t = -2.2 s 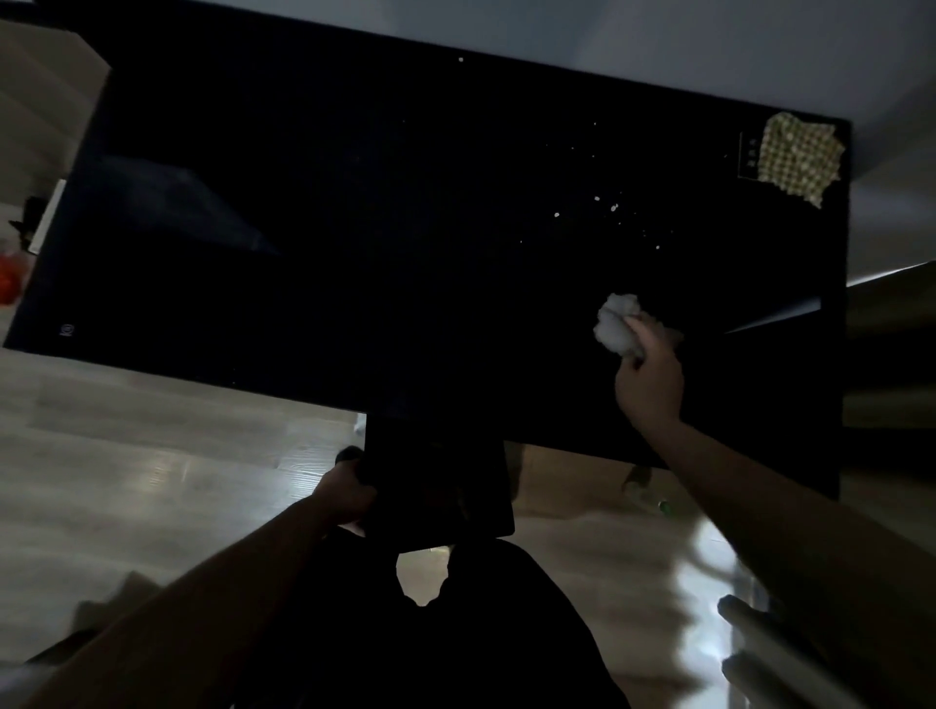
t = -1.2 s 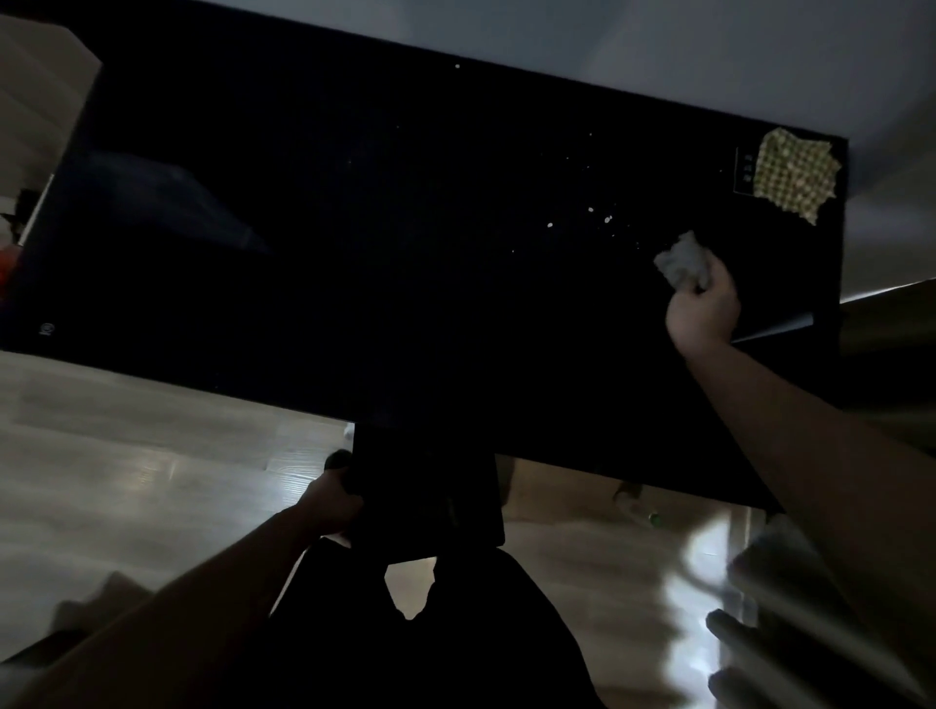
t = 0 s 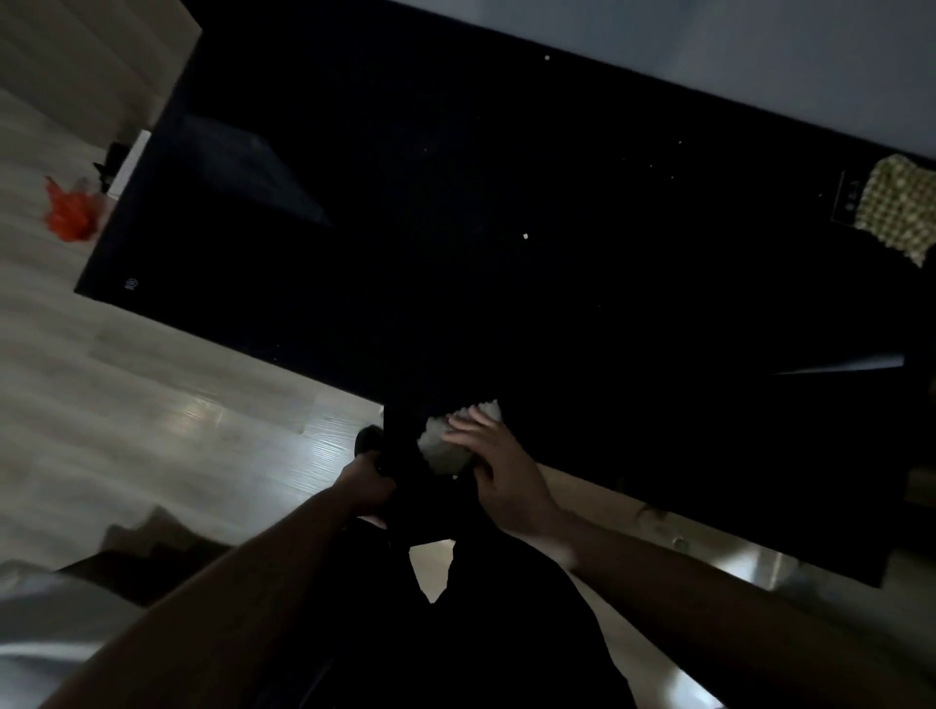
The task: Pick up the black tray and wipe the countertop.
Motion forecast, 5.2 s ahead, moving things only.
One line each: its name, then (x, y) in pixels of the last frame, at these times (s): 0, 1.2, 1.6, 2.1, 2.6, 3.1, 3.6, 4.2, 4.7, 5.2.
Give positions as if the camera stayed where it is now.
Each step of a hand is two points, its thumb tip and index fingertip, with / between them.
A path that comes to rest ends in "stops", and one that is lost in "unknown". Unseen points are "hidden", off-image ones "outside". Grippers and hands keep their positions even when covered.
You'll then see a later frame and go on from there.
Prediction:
black tray: (431, 490) (447, 466) (452, 468) (427, 461) (409, 447) (390, 421) (389, 443) (399, 473) (426, 483) (414, 489)
gray cloth: (452, 439) (593, 161) (496, 302) (444, 388) (565, 126) (533, 60) (393, 204) (405, 409) (591, 273) (430, 458)
left hand: (394, 483)/(396, 470) (379, 461)/(390, 448) (383, 466)/(386, 456) (377, 463)/(386, 444) (345, 439)/(358, 424) (316, 432)/(329, 411) (321, 446)/(337, 417) (342, 481)/(350, 453) (366, 488)/(373, 458) (369, 482)/(383, 450)
right hand: (482, 461)/(445, 431) (592, 188)/(585, 159) (508, 334)/(485, 297) (474, 411)/(445, 373) (571, 135)/(584, 107) (524, 74)/(534, 52) (409, 236)/(388, 206) (430, 414)/(409, 388) (590, 294)/(591, 264) (446, 480)/(426, 447)

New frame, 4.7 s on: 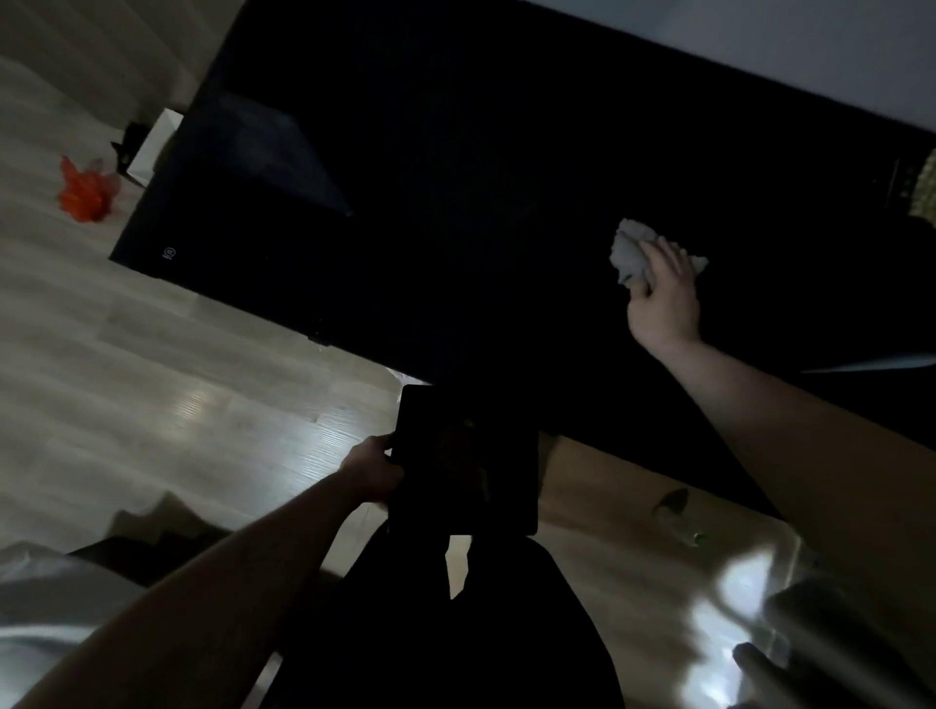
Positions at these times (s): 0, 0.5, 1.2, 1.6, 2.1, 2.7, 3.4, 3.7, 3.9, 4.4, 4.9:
black tray: (465, 465) (454, 470) (510, 479) (559, 504) (621, 522) (624, 526) (613, 528) (615, 529) (607, 530) (617, 525) (622, 531)
gray cloth: (643, 253) (479, 436) (738, 343) (617, 461) outside (837, 334) (732, 404) (741, 281) (675, 351) (821, 456) (932, 458)
left hand: (407, 468)/(410, 439) (409, 461)/(420, 431) (452, 477)/(453, 445) (513, 501)/(510, 473) (560, 523)/(551, 509) (567, 539)/(557, 509) (549, 543)/(541, 514) (548, 549)/(545, 520) (544, 548)/(536, 520) (559, 539)/(544, 511) (562, 544)/(552, 512)
right hand: (642, 275)/(643, 245) (495, 459)/(475, 425) (717, 365)/(730, 335) (630, 483)/(608, 453) outside (814, 365)/(826, 325) (754, 423)/(740, 388) (744, 296)/(738, 263) (693, 386)/(670, 356) (840, 477)/(828, 440) (935, 497)/(920, 457)

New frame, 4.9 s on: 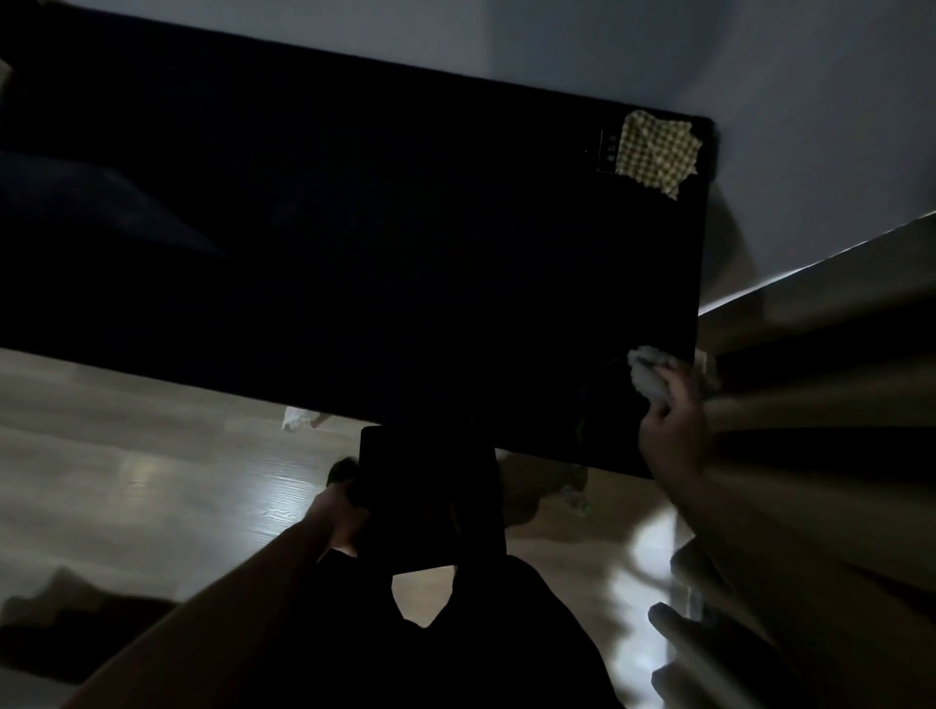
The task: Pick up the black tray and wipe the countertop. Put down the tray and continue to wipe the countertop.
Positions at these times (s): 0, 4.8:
black tray: (431, 498) (92, 264)
gray cloth: (655, 374) outside
left hand: (362, 520)/(365, 494) (42, 259)/(54, 259)
right hand: (658, 408)/(652, 377) outside

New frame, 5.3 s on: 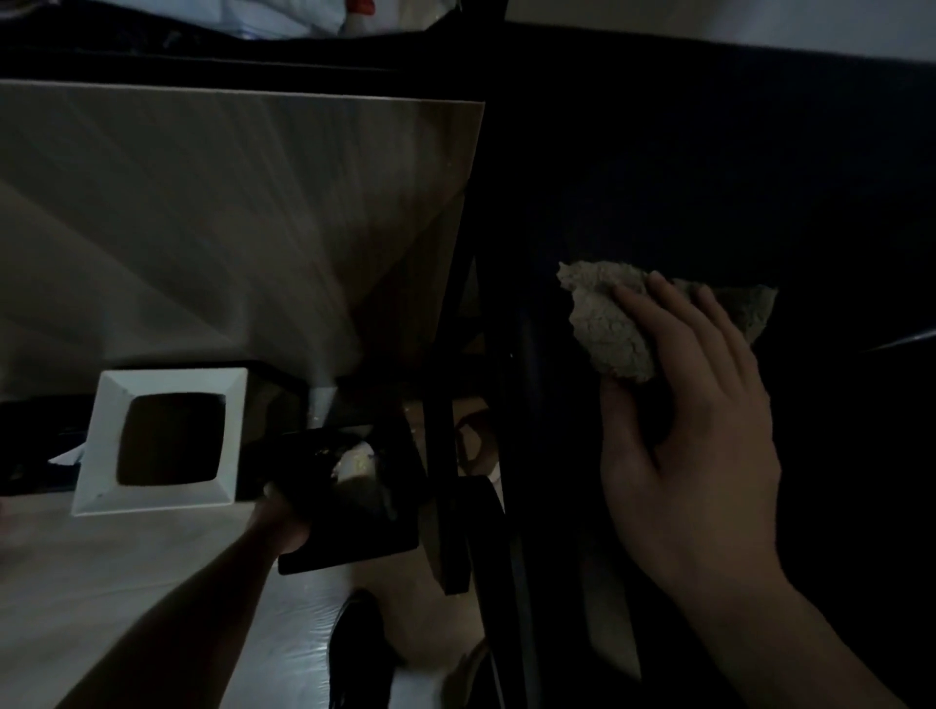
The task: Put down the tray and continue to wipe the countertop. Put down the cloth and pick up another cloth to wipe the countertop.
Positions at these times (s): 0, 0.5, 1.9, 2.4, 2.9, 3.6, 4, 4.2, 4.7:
black tray: (360, 495) (338, 505) hidden hidden hidden hidden hidden hidden hidden
gray cloth: (641, 317) (635, 346) hidden hidden outside outside outside outside outside
right hand: (613, 384)/(627, 290) (605, 407)/(625, 321) unknown

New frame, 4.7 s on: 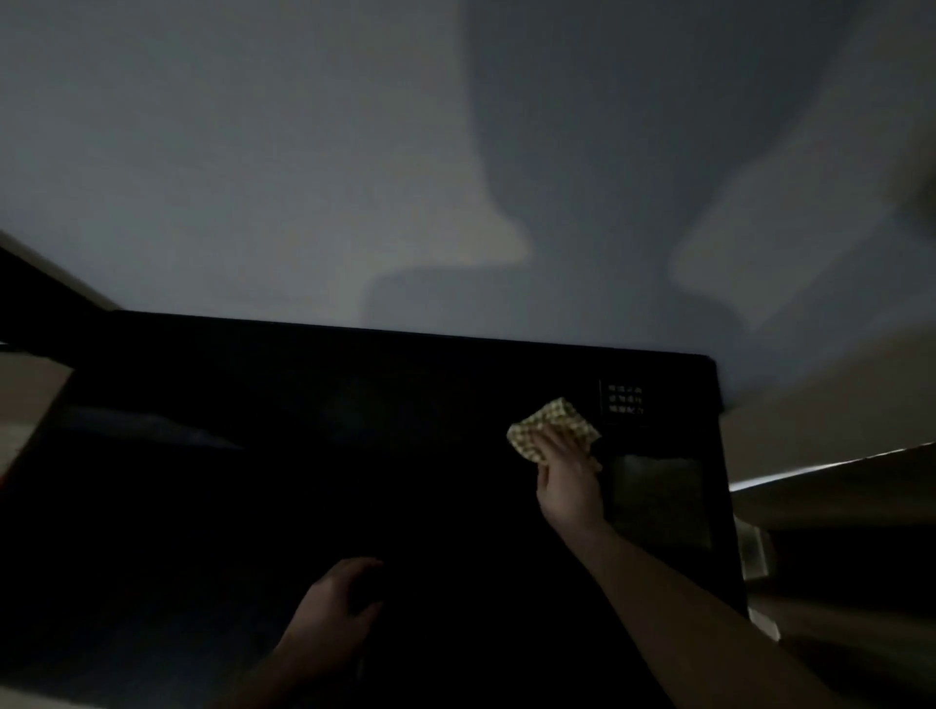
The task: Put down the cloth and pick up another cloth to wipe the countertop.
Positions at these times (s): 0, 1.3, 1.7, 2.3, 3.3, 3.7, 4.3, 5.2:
yellow checkered cloth: (551, 431) (319, 619) (182, 513) (153, 355) outside (154, 365) (45, 577) (190, 433)
left hand: (377, 612)/(387, 574) (41, 687)/(68, 635) outside outside outside stops
right hand: (542, 463)/(532, 433) (298, 661)/(293, 608) (146, 538)/(164, 508) (125, 373)/(134, 351) outside (131, 395)/(129, 365) outside/(17, 566) (118, 459)/(164, 425)

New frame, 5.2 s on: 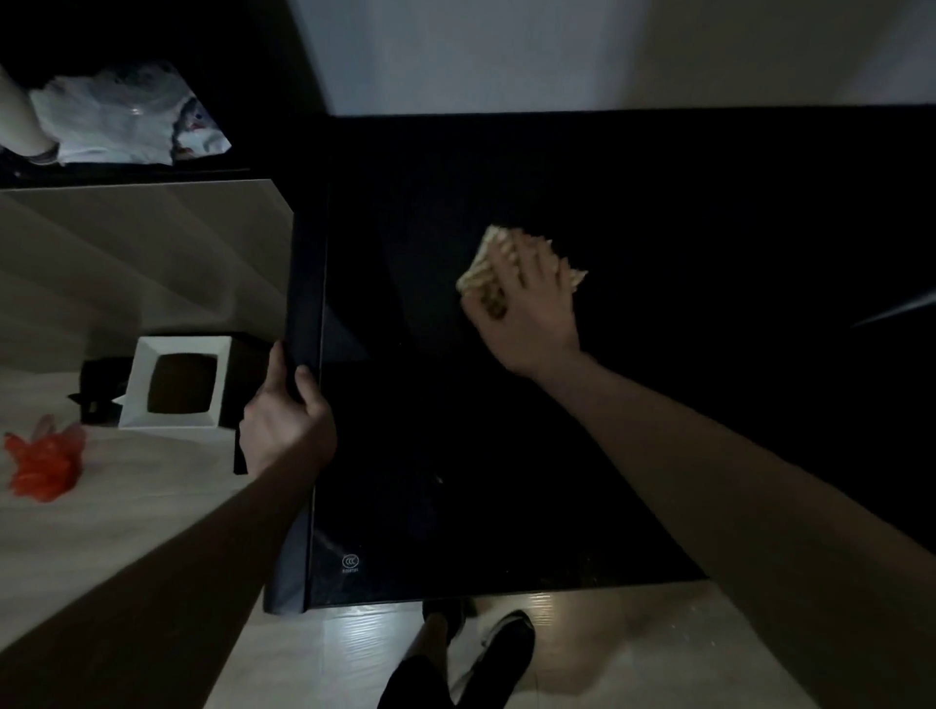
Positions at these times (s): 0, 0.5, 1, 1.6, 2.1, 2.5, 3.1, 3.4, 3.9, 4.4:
yellow checkered cloth: (512, 270) (472, 506) (465, 206) (477, 570) (589, 235) (527, 516) (619, 218) (552, 248) (480, 397) (435, 359)
right hand: (468, 303)/(496, 257) (503, 524)/(453, 484) (446, 233)/(443, 193) (487, 598)/(438, 560) (571, 262)/(573, 217) (540, 548)/(499, 496) (630, 244)/(612, 212) (549, 285)/(529, 246) (509, 412)/(458, 389) (456, 391)/(404, 356)

